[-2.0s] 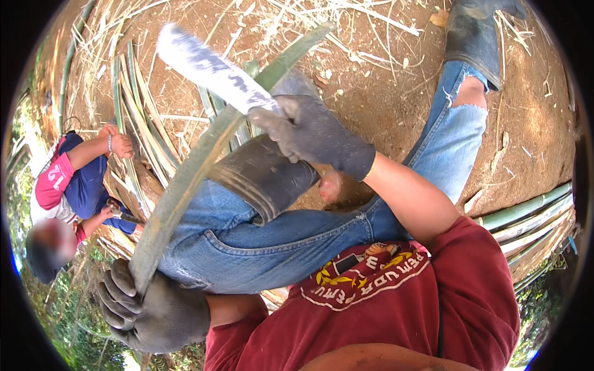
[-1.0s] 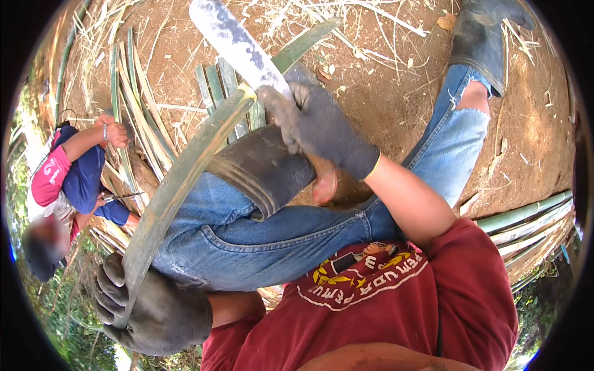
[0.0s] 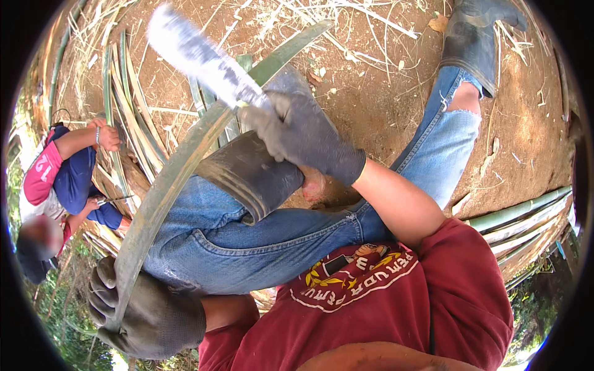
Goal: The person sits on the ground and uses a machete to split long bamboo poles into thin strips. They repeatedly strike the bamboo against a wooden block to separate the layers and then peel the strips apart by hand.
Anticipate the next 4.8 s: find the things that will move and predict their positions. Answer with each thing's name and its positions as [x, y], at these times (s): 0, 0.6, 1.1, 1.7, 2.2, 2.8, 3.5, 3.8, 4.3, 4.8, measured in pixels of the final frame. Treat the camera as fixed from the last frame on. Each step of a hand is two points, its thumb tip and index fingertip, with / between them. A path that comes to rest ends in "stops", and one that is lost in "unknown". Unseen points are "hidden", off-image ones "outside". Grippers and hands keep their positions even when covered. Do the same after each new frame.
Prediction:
machete with wooden handle: [241, 91] [267, 67] [272, 65] [233, 117] [250, 81] [404, 62] [218, 293] [211, 278] [282, 126] [339, 62]
split green bamboo strip: [197, 146] [202, 147] [211, 145] [216, 149] [220, 142] [214, 138] [234, 190] [252, 174] [236, 161] [226, 125]
left hand: [100, 325]/[109, 317] [102, 336]/[116, 331] [109, 350]/[129, 343] [109, 351]/[136, 356] [110, 365]/[122, 368] [97, 357]/[118, 364] unknown
right hand: [243, 112]/[260, 132] [255, 87]/[272, 120] [256, 87]/[274, 119] [255, 131]/[283, 156] [257, 102]/[281, 130] [398, 64]/[383, 56] [289, 307]/[255, 250] [274, 281]/[244, 260] [326, 160]/[314, 128] [347, 95]/[345, 71]

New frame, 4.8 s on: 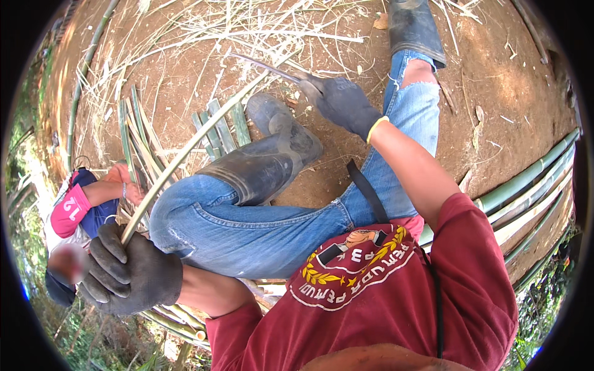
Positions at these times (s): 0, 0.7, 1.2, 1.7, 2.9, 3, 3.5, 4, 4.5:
machete with wooden handle: [288, 77] [317, 64] [323, 56] [216, 83] [236, 55] [256, 42] [361, 43] [339, 69] [341, 64]
split green bamboo strip: [206, 127] [215, 111] [187, 131] [147, 188] [190, 199] [196, 189] [204, 187] [269, 180] [245, 183]
left hand: [75, 280]/[111, 297] [62, 277]/[100, 291] [71, 278]/[83, 280] [71, 302]/[41, 276] [127, 332]/[86, 289] [121, 313]/[101, 273] [140, 337]/[119, 324] [206, 370]/outside [223, 357]/[234, 356]
right hand: [299, 99]/[296, 83] [325, 69]/[329, 71] [328, 54]/[326, 68] [220, 136]/[217, 115] [246, 101]/[246, 95] [262, 79]/[263, 75] [351, 48]/[339, 45] [327, 78]/[326, 84] [334, 69]/[327, 70]

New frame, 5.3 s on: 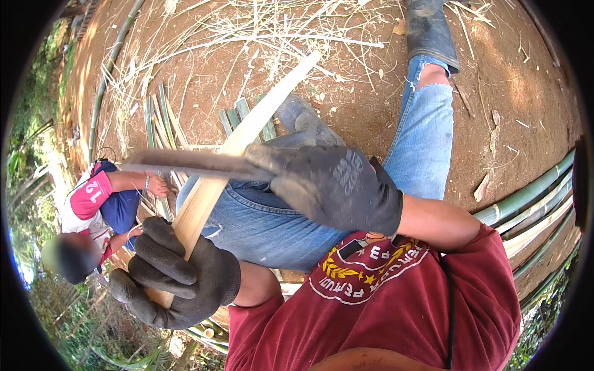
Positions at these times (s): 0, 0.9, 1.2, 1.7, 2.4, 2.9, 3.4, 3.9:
machete with wooden handle: [237, 168] [276, 101] [271, 104] [320, 70] [349, 60] [383, 67] [246, 123] [264, 106]
split green bamboo strip: [237, 144] [239, 134] [245, 119] [246, 110] [290, 129] [255, 112] [234, 115] [235, 115]
left hand: [121, 288]/[86, 236] [114, 284]/[100, 245] [108, 274]/[97, 237] [104, 279]/[82, 230] [105, 276]/[88, 244] [102, 264]/[91, 236] [100, 255]/[100, 244] [102, 252]/[104, 240]
right hand: [283, 185]/[264, 154] [312, 125]/[304, 108] [313, 108]/[311, 99] [335, 78]/[339, 81] [362, 51]/[343, 67] [372, 64]/[363, 73] [286, 134]/[268, 107] [296, 117]/[291, 103]

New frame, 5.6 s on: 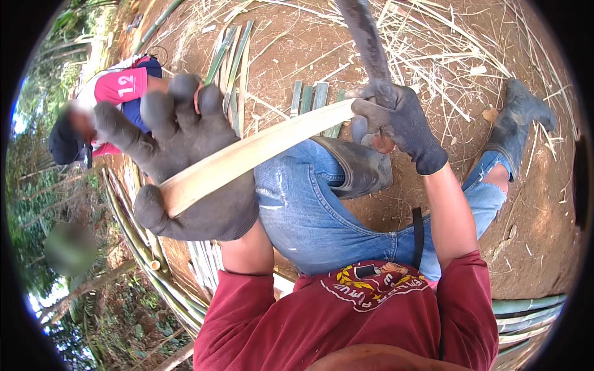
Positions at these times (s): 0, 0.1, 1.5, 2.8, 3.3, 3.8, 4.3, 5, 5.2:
machete with wooden handle: [376, 67] [375, 65] [512, 96] hidden hidden hidden hidden hidden hidden
split green bamboo strip: [269, 143] [263, 146] [357, 163] [552, 77] hidden hidden hidden outside outside
left hand: [135, 194]/[108, 119] [131, 202]/[100, 110] [170, 267]/[215, 238] unknown
right hand: [348, 110]/[346, 101] [353, 107]/[352, 101] [512, 91]/[476, 73] unknown

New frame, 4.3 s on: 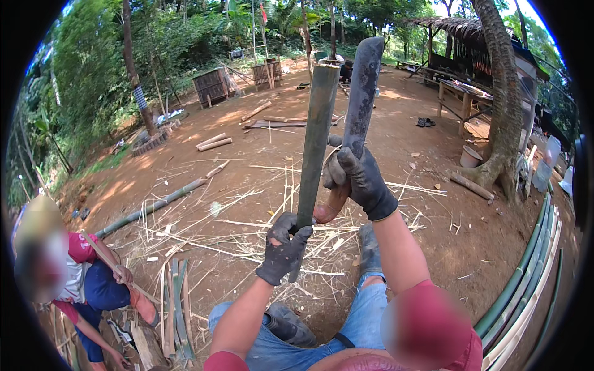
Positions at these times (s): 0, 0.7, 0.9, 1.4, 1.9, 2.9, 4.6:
machete with wooden handle: [355, 137] [369, 222] [349, 230] [370, 213] [331, 304] [344, 256] [306, 279]
split green bamboo strip: [311, 176] [224, 228] [228, 229] [242, 234] [193, 222] [232, 219] [278, 234]
left hand: [314, 229]/[310, 223] [172, 217]/[173, 217] [188, 234]/[189, 228] [166, 223]/[164, 227] [169, 214]/[175, 200] [218, 205]/[239, 194] [270, 214]/[289, 211]
right hand: [342, 147]/[323, 141] [362, 219]/[351, 219] [347, 233]/[329, 228] [355, 220]/[338, 214] [330, 304]/[327, 308] [339, 269]/[337, 265] [299, 295]/[298, 293]

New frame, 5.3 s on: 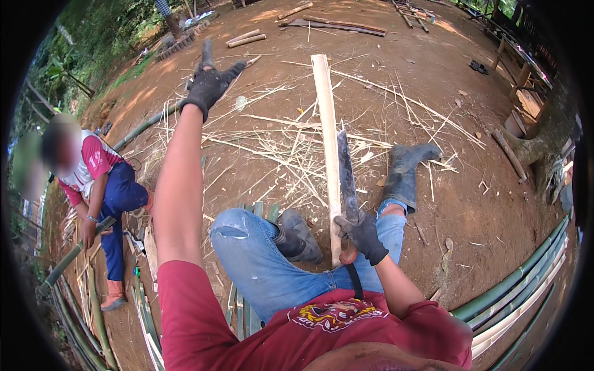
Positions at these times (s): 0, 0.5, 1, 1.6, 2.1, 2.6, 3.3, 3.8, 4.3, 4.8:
machete with wooden handle: [349, 197] [338, 211] [341, 209] [355, 186] [344, 154] [396, 104] [379, 92] [321, 84] [262, 138] [261, 136]
split green bamboo strip: [330, 153] [316, 161] [321, 181] [295, 161] [312, 162] [304, 167] [293, 171] [281, 178] [281, 187] [276, 190]
left hand: [232, 54]/[212, 45] [286, 55]/[287, 54] [298, 121]/[299, 120] [292, 125]/[305, 129] [327, 146]/[321, 125] [296, 115]/[323, 111] [273, 125]/[314, 122] [264, 124]/[294, 119] [269, 143]/[275, 131] [258, 133]/[286, 130]
right hand: [337, 220]/[340, 223] [327, 231]/[329, 235] [329, 228]/[333, 232] [367, 178]/[363, 166] [374, 142]/[369, 129] [407, 137]/[401, 134] [379, 125]/[375, 113] [346, 123]/[338, 97] [318, 140]/[281, 107] [312, 126]/[280, 96]

